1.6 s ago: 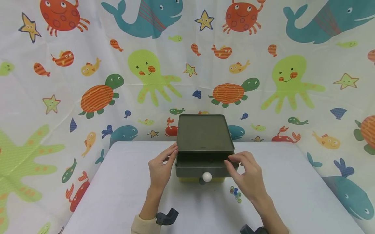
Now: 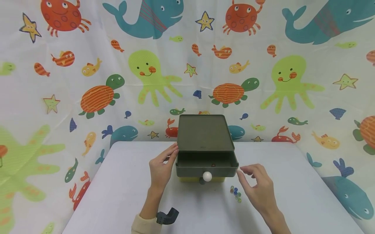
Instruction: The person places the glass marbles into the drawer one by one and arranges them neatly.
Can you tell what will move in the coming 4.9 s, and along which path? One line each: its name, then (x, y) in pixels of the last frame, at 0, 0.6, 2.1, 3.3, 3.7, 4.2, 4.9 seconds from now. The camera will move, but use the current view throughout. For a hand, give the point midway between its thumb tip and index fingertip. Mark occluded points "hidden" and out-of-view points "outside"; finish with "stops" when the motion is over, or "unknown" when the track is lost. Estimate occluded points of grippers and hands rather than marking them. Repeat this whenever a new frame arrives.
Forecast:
right hand: (237, 173) (239, 179) (243, 195) (240, 201) stops

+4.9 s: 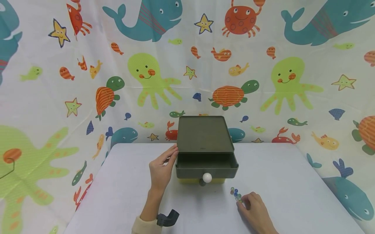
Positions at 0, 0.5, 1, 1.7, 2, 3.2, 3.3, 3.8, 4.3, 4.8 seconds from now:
yellow-green glass marble: (240, 201) (237, 198) (239, 195) (238, 193) (238, 190) (236, 179) (236, 179) (233, 173) (227, 167) (221, 162)
right hand: (237, 204) (235, 201) (237, 198) (236, 196) (237, 194) (236, 183) (236, 182) (233, 176) (227, 170) (221, 165)

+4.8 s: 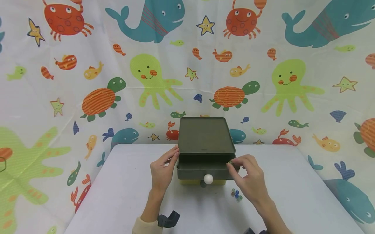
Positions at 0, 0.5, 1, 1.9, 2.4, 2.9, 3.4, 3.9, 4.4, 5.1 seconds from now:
yellow-green glass marble: (230, 162) (227, 161) (221, 161) (218, 167) (218, 167) (218, 167) (218, 167) (218, 167) (218, 167) hidden
right hand: (227, 166) (223, 164) (218, 165) (216, 165) (219, 164) (222, 165) (227, 165) (232, 166) (235, 169) (239, 172)

